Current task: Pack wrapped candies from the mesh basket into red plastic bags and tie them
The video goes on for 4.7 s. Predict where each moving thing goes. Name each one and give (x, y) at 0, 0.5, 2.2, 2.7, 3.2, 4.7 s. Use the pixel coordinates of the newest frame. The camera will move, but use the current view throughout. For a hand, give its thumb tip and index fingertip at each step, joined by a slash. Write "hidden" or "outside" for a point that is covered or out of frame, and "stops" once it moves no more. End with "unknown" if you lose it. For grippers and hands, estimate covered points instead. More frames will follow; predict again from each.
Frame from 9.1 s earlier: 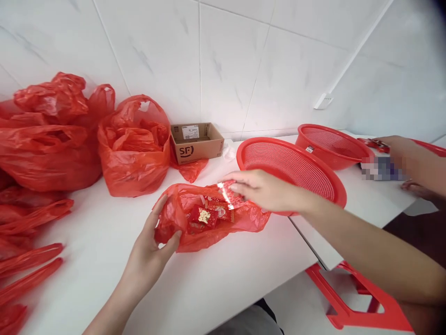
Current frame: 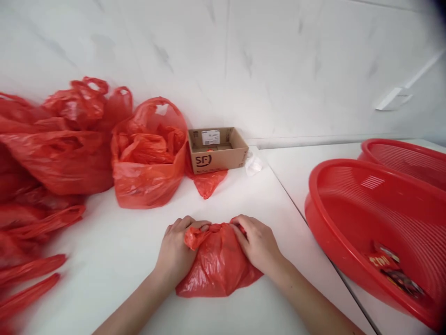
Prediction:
left hand: (201, 228)/(213, 227) (158, 236)/(178, 230) unknown
right hand: (236, 223)/(233, 229) (249, 218)/(271, 229) unknown

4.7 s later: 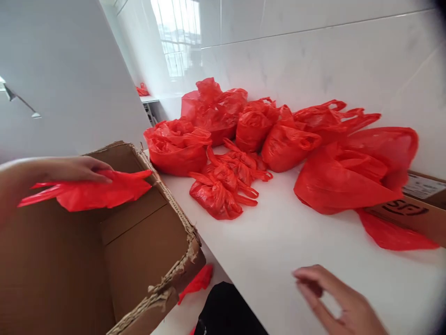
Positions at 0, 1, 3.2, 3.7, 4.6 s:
small red plastic bag of candies: (101, 191) (141, 197) hidden hidden hidden
small red plastic bag of candies: (217, 197) (217, 197) (145, 197) (149, 197) hidden
large open cardboard box: (101, 247) (101, 247) hidden hidden (119, 222)
left hand: (117, 182)/(117, 186) (138, 184)/(136, 186) (146, 195)/(144, 192) (152, 195)/(150, 191) (221, 176)/(227, 172)
right hand: (304, 288)/(300, 277) (203, 252)/(197, 225) unknown

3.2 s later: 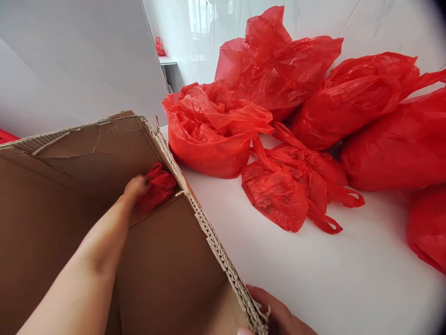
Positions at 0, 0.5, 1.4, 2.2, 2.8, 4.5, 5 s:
small red plastic bag of candies: (275, 194) (275, 194) (287, 199) (125, 271) (172, 239) hidden hidden
small red plastic bag of candies: (301, 179) (301, 179) (301, 179) (301, 179) (301, 179) (160, 231) (167, 224)
large open cardboard box: hidden hidden (119, 248) (82, 281) (95, 266) (79, 279) (89, 269)
left hand: (159, 184)/(158, 180) (166, 186)/(164, 179) (281, 188)/(290, 182) (147, 231)/(150, 222) (143, 154)/(142, 151) (178, 215)/(174, 214) (177, 209)/(173, 204)

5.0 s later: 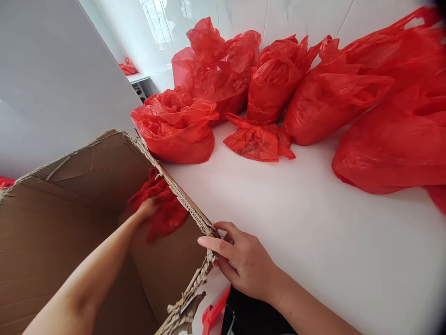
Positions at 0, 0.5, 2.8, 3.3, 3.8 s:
small red plastic bag of candies: (166, 216) (174, 224) hidden hidden hidden
small red plastic bag of candies: (253, 142) (253, 142) (165, 207) (156, 208) (161, 205)
large open cardboard box: (105, 237) (119, 242) (102, 241) stops
left hand: (168, 199)/(165, 196) (160, 81)/(158, 64) (168, 203)/(165, 197) unknown

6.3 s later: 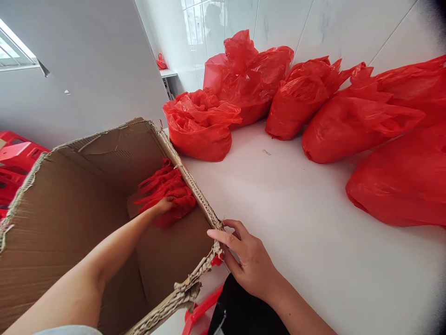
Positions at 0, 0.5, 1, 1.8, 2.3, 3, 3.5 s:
right hand: (228, 248)/(208, 233) (225, 249)/(206, 231) outside outside unknown

